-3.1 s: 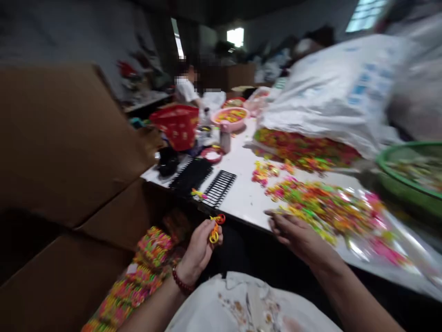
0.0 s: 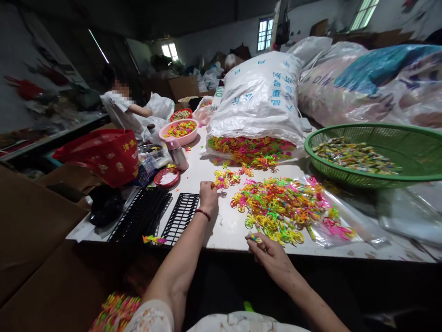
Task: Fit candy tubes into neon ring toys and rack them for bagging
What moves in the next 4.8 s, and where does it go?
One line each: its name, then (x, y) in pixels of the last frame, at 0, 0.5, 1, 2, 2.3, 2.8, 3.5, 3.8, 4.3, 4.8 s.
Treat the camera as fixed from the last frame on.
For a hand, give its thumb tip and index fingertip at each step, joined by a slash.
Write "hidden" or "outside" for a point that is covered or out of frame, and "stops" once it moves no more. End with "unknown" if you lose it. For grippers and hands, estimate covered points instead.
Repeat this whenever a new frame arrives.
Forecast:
pink, red and yellow ring toy: (219, 187) (214, 189) (220, 208) (233, 229) (233, 233) (239, 232) (240, 233) (241, 233) hidden hidden
orange and pink ring toy: hidden hidden hidden hidden hidden hidden hidden hidden (224, 180) (225, 203)
small candy tube: (255, 239) hidden hidden (254, 230) (263, 233) (263, 235) (263, 237) (259, 243) (288, 216) (261, 224)
left hand: (218, 189)/(219, 189) (218, 188)/(214, 189) (231, 205)/(228, 208) (234, 223)/(233, 228) (235, 219)/(233, 226) (235, 220)/(236, 227) (238, 220)/(237, 230) (239, 217)/(237, 228) (223, 186)/(225, 179) (224, 202)/(223, 201)

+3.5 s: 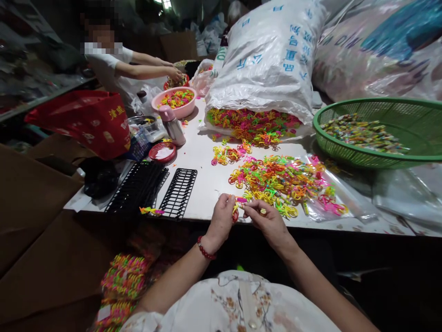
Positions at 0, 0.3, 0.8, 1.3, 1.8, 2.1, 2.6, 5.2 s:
orange and pink ring toy: hidden hidden (223, 156) (224, 179) (236, 205) (235, 207) (236, 207) hidden
small candy tube: (261, 211) (257, 217) (288, 192) (260, 200) (248, 209) (244, 214) hidden hidden
left hand: (236, 196)/(235, 204) (238, 193)/(235, 202) (222, 162)/(224, 155) (222, 178)/(222, 177) (227, 197)/(230, 189) (234, 198)/(233, 202) (231, 197)/(232, 198) (214, 154)/(215, 160)
right hand: (246, 208)/(245, 213) (244, 210)/(242, 214) (281, 187)/(278, 183) (250, 196)/(245, 203) (236, 208)/(237, 212) (235, 213)/(235, 211) (240, 209)/(237, 210) (343, 149)/(339, 148)

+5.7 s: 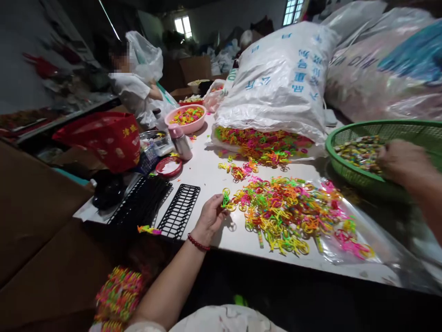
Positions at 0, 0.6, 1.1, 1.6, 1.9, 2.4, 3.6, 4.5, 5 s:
black plastic grid rack: (179, 210) (179, 210) (179, 210) (179, 210) (179, 210) (179, 210) (207, 211) (215, 208) (208, 212)
yellow and magenta ring toy: (148, 230) (148, 230) (148, 230) (148, 230) (148, 230) (148, 230) (167, 214) hidden hidden
green and yellow ring toy: (227, 200) (232, 231) (219, 240) (224, 252) (224, 253) (212, 257) (206, 208) hidden hidden
small candy tube: hidden (244, 232) (233, 251) (231, 251) (227, 253) (216, 259) hidden hidden hidden
left hand: (226, 195)/(224, 198) (230, 233)/(234, 225) (218, 234)/(218, 239) (225, 241)/(224, 249) (225, 243)/(221, 252) (212, 241)/(213, 253) (178, 232)/(179, 219) (181, 218)/(184, 202) (188, 215)/(189, 210)
right hand: (374, 136)/(375, 155) (234, 234)/(237, 228) (225, 253)/(228, 245) (229, 255)/(229, 252) (228, 261)/(226, 256) (213, 269)/(211, 264) (195, 215)/(199, 213) (185, 217)/(184, 212) (253, 234)/(258, 233)

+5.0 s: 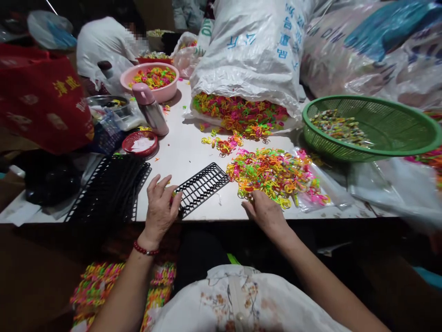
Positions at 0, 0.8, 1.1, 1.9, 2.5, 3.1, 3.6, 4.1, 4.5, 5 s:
yellow ring toy: hidden (230, 177) (228, 170) (185, 182) (180, 192) (182, 194) (178, 191) (176, 188) hidden hidden
orange and red ring toy: hidden hidden hidden hidden hidden hidden (210, 167) (188, 174) (187, 189) (184, 188)
left hand: (180, 194)/(181, 188) (176, 196)/(173, 179) (173, 197)/(170, 179) (172, 198)/(165, 176) (179, 199)/(178, 178) (184, 196)/(187, 180) (177, 193)/(180, 175) (175, 193)/(174, 172) (181, 196)/(183, 175) (184, 195)/(186, 179)
right hand: (247, 202)/(251, 200) (231, 184)/(232, 180) (222, 177)/(226, 176) (177, 191)/(182, 190) (180, 197)/(176, 193) (223, 170)/(230, 171) (210, 173)/(212, 173) (178, 184)/(184, 183) (188, 191)/(180, 189) (225, 179)/(219, 176)

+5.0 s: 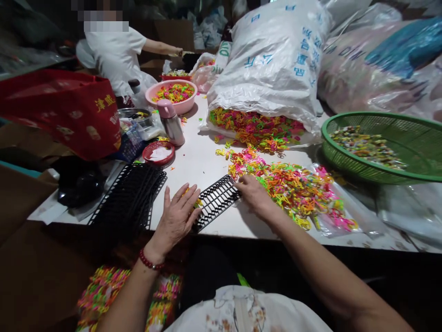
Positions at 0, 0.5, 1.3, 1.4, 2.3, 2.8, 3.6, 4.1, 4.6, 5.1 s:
black plastic grid rack: (213, 201) (212, 201) (212, 201) (212, 201) (210, 205) (210, 201) (227, 210) (224, 210) (225, 206) (227, 208)
yellow ring toy with pink tip: hidden (232, 172) (211, 176) (214, 179) (201, 198) (198, 200) (211, 207) (207, 207) hidden hidden
red and yellow ring toy: hidden hidden hidden hidden hidden hidden (262, 192) (215, 195) (210, 205) (216, 205)
left hand: (197, 209)/(201, 193) (199, 203)/(200, 200) (194, 201)/(192, 181) (193, 202)/(191, 181) (201, 204)/(204, 188) (198, 205)/(201, 190) (209, 212)/(215, 197) (203, 210)/(208, 189) (210, 211)/(213, 189) (215, 210)/(219, 195)
right hand: (238, 193)/(232, 191) (236, 180)/(233, 181) (206, 186)/(207, 186) (207, 188)/(210, 187) (213, 189)/(207, 187) (299, 170)/(296, 173) (262, 195)/(258, 197) (211, 201)/(214, 204) (212, 209)/(206, 205) (291, 208)/(289, 208)

